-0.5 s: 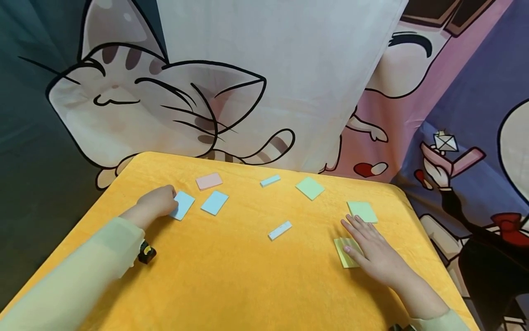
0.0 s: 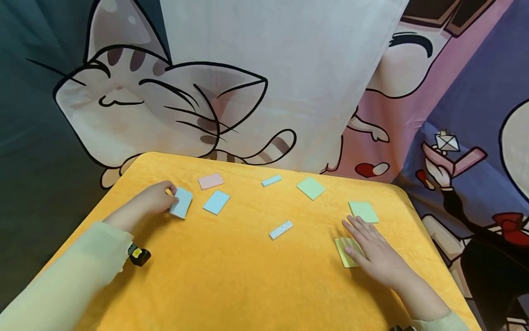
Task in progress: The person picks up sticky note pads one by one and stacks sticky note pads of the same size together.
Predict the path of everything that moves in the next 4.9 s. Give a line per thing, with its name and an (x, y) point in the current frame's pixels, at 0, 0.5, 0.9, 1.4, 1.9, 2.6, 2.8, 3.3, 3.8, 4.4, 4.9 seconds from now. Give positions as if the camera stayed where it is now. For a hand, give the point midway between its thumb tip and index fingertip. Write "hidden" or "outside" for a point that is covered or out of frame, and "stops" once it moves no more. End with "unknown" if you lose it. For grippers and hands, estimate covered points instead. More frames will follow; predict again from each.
light blue sticky note pad: (181, 203) (203, 216) (217, 234) stops
left hand: (174, 199) (197, 213) (209, 231) (206, 234) (201, 238) (203, 241) (203, 240) (206, 239) (206, 238) (205, 238) (206, 232)

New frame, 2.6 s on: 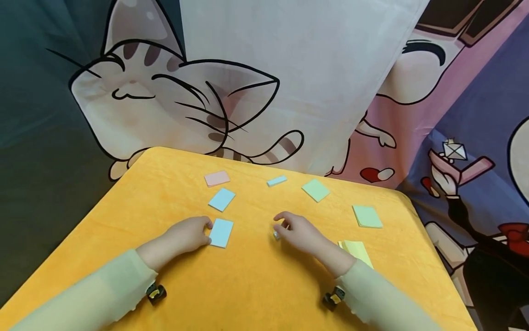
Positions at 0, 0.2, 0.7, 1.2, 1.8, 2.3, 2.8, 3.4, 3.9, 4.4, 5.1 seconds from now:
left hand: (209, 237) (209, 236) (212, 235) (212, 234) (211, 235) (212, 228) (208, 199) (216, 197) (218, 206) (220, 204) (215, 194)
right hand: (273, 224) (260, 225) (237, 223) (231, 224) stops

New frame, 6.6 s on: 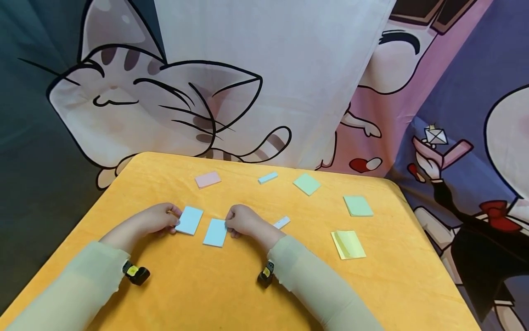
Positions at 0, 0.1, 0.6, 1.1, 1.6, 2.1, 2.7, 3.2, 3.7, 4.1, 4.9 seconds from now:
left hand: (178, 221) (176, 223) (174, 225) (174, 222) (182, 224) (188, 233) (188, 231) (183, 220) (183, 220) (183, 220) (180, 214)

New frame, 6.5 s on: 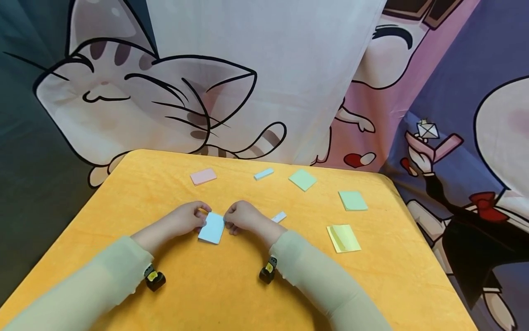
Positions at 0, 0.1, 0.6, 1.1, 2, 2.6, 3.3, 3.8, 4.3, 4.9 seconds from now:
left hand: (207, 219) (207, 219) (207, 220) (203, 229) (196, 241) (200, 242) (207, 220) stops

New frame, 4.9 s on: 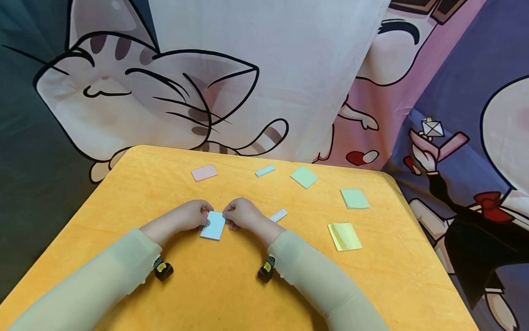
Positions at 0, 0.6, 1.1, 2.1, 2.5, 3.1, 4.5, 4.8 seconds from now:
left hand: (210, 218) (210, 218) (209, 218) (200, 183) (201, 170) (200, 166) (193, 170) (190, 171)
right hand: (221, 217) (222, 220) (219, 229) stops

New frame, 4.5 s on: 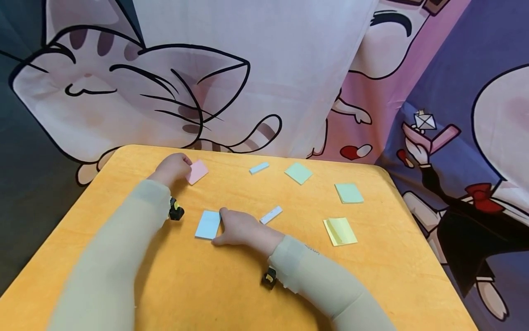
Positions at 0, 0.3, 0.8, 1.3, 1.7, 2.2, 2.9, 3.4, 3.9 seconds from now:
pink sticky note pad: (197, 172) (191, 175) (183, 186) (176, 210) (172, 220) (172, 221) (176, 218) stops
left hand: (185, 170) (182, 171) (174, 184) (167, 209) (162, 221) (160, 223) (170, 221) (172, 220) (171, 216)

